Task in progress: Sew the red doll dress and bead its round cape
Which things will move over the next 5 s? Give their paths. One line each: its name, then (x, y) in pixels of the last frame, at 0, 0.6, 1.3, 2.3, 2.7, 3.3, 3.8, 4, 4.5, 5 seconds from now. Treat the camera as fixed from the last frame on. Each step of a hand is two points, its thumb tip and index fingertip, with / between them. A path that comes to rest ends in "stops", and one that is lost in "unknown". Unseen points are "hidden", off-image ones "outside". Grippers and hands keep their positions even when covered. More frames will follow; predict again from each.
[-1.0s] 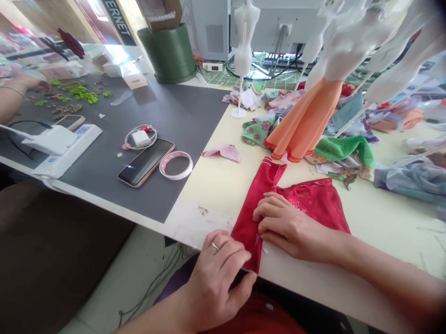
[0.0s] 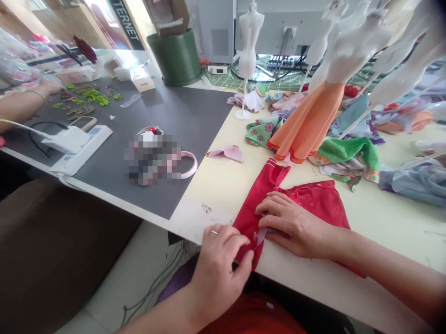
left hand: (245, 246)/(249, 245) (254, 248)/(253, 253) (250, 244)/(250, 256) (245, 245)/(246, 257) (244, 243)/(244, 256) (243, 244)/(248, 247) (242, 244)/(251, 240) (243, 247)/(253, 243) (244, 245)/(249, 247) (242, 246)/(253, 241)
right hand: (267, 231)/(259, 231) (266, 230)/(264, 234) (263, 225)/(265, 233) (255, 222)/(259, 229) (253, 223)/(258, 227) (257, 226)/(260, 232) (261, 231)/(261, 238) (259, 230)/(261, 237) (253, 227)/(256, 233) (251, 227)/(259, 232)

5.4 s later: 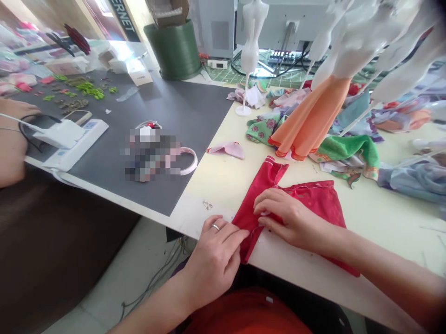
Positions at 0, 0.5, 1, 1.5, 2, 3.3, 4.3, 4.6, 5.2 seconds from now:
red doll dress: (287, 208) (306, 216) (306, 228) (356, 278) (405, 309) (378, 298) (321, 227) (322, 235) (322, 235)
left hand: (236, 243)/(252, 235) (260, 275)/(252, 244) (226, 232)/(225, 237) (275, 303)/(289, 289) (259, 229)/(266, 231) (291, 161)/(283, 162) (283, 186)/(290, 182) (285, 184)/(290, 182) (311, 100)/(298, 85)
right hand: (263, 216)/(258, 220) (278, 245)/(266, 228) (317, 231)/(318, 242) (292, 285)/(277, 280) (398, 292)/(379, 285) (398, 184)/(382, 181) (322, 235)/(310, 231) (310, 242)/(307, 244) (306, 238)/(304, 238)

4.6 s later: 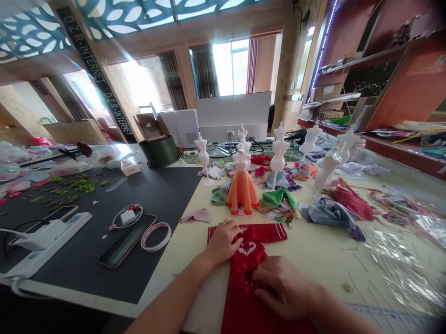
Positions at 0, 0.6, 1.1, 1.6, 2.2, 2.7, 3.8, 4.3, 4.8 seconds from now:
small mannequin with orange skirt: (242, 180) (242, 180) (243, 180) (241, 184) (243, 189) stops
left hand: (241, 238)/(244, 235) (233, 182)/(226, 174) (248, 177)/(245, 174) (247, 179)/(243, 179) (247, 183)/(244, 179) (240, 162)/(239, 157) (245, 163)/(243, 160) stops
right hand: (260, 289)/(260, 293) (260, 287)/(259, 287) (259, 257)/(252, 252) (256, 263)/(254, 270) (261, 272)/(259, 278) (258, 166)/(254, 163) (247, 160)/(246, 163) stops

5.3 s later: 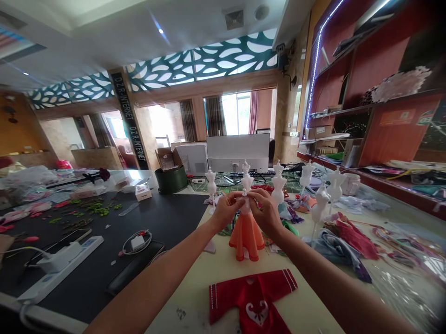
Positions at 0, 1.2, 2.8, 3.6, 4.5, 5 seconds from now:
red doll dress: (257, 309) (257, 309) outside outside outside outside
right hand: (251, 199)/(244, 196) (253, 203)/(251, 192) outside outside outside outside

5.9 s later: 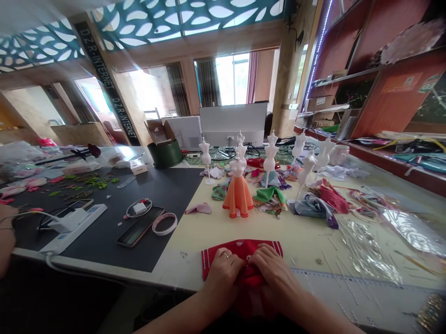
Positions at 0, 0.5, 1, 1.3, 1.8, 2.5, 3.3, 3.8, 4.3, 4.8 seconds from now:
red doll dress: (247, 269) (249, 273) (249, 268) (248, 261) (249, 245) (252, 236) (250, 137) (238, 153) (238, 159) (239, 164)
left hand: (240, 268)/(245, 272) (242, 265)/(247, 263) (246, 263)/(244, 257) (245, 254)/(245, 251) (249, 239)/(246, 239) (251, 230)/(248, 229) (244, 125)/(242, 127) (230, 146)/(234, 146) (235, 156)/(235, 154) (229, 163)/(234, 160)
right hand: (258, 271)/(251, 272) (265, 268)/(253, 264) (262, 262)/(254, 258) (254, 257)/(249, 253) (253, 241)/(250, 237) (255, 230)/(253, 229) (257, 125)/(254, 126) (248, 150)/(242, 148) (243, 157)/(239, 153) (248, 160)/(242, 159)

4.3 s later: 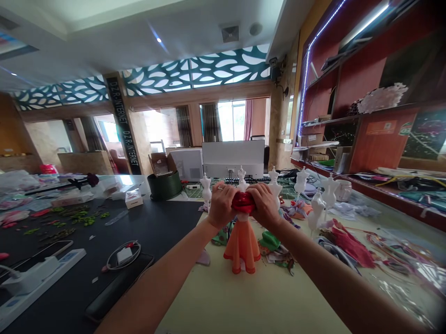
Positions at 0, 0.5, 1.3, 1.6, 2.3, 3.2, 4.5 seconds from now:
red doll dress: (242, 201) (244, 207) (241, 210) (242, 212) (242, 221) (243, 233) (243, 234)
left hand: (239, 198)/(240, 195) (234, 206)/(239, 202) (228, 209)/(231, 203) (230, 213)/(231, 203) (232, 230)/(230, 215) (227, 249)/(230, 236) (224, 245)/(228, 242)
right hand: (248, 199)/(244, 195) (254, 204)/(248, 202) (255, 212)/(249, 205) (257, 216)/(250, 208) (259, 231)/(252, 216) (263, 251)/(259, 250) (262, 251)/(260, 253)

